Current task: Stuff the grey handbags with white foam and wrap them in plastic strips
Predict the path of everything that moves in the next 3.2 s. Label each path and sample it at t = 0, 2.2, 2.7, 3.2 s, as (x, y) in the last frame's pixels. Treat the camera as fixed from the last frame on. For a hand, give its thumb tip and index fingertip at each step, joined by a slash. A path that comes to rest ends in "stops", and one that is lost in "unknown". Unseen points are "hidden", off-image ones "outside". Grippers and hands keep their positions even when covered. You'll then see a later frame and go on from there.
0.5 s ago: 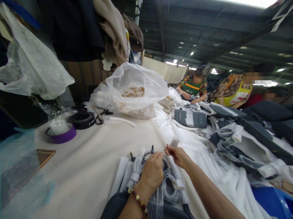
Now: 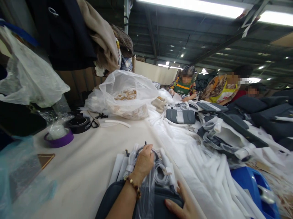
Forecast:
grey handbag with foam-wrapped straps: (144, 193) (182, 109) (181, 105) (181, 103)
left hand: (153, 154)/(155, 146) (171, 99)/(167, 100) (166, 120)/(163, 121) (194, 126)/(190, 128)
right hand: (168, 203)/(177, 184) (199, 102)/(199, 104) unknown

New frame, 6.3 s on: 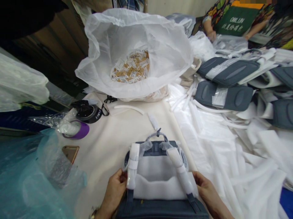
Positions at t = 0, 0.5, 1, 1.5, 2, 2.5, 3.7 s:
grey handbag with foam-wrapped straps: (159, 184) (158, 184) (158, 180) (159, 183) (159, 186) (160, 188) (159, 198)
left hand: (135, 179)/(129, 177) (135, 180)/(132, 178) (135, 165)/(136, 166) (132, 162)/(132, 162) (130, 177)/(136, 171) (126, 195)/(135, 188) (134, 206)/(130, 200)
right hand: (186, 181)/(185, 181) (186, 184)/(185, 180) (180, 167)/(177, 167) (181, 165)/(180, 166) (191, 172)/(181, 167) (190, 192)/(192, 200) (186, 210)/(185, 201)

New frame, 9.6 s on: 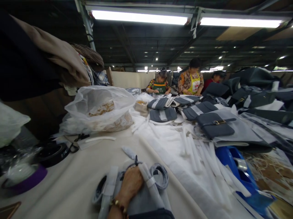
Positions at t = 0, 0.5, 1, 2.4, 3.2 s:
grey handbag with foam-wrapped straps: (137, 201) (133, 195) (131, 184) (124, 207) (123, 214)
left hand: (142, 171)/(146, 176) (139, 173)/(144, 165) (141, 173)/(146, 160) (136, 171)/(138, 164) (119, 166)/(125, 160)

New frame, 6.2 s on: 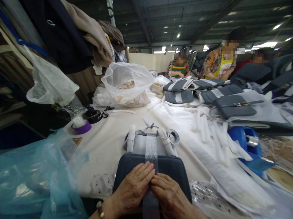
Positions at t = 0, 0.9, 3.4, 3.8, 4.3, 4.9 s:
grey handbag with foam-wrapped straps: (151, 169) (154, 160) (151, 147) (156, 151) stops
clear plastic strip: (151, 161) (155, 165) (155, 149) (154, 157) (154, 160) (155, 167)
left hand: (144, 185)/(156, 172) (151, 191)/(158, 170) (149, 168)/(161, 160) (148, 170)/(158, 159) (145, 174)/(157, 163) (157, 180)/(159, 151)
right hand: (155, 189)/(147, 190) (190, 205)/(183, 194) (160, 178)/(157, 175) (164, 186)/(155, 183) (164, 195)/(153, 187) (167, 209)/(161, 198)

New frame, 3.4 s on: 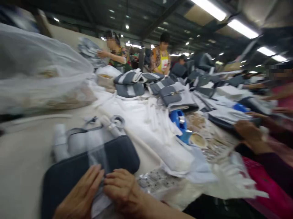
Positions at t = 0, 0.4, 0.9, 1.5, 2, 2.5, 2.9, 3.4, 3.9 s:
grey handbag with foam-wrapped straps: (91, 161) (99, 163) (100, 162) (102, 162) stops
clear plastic strip: (98, 161) (96, 173) (97, 176) (99, 184) (98, 185) (97, 187) (96, 187) (97, 188) (94, 168)
left hand: (89, 192)/(107, 172) (88, 195)/(103, 172) (83, 204)/(102, 178) (105, 197)/(106, 160) (105, 200)/(106, 160) unknown
right hand: (105, 197)/(103, 193) (107, 208)/(96, 210) (110, 217)/(96, 216) outside outside outside outside outside (94, 184)/(94, 191)

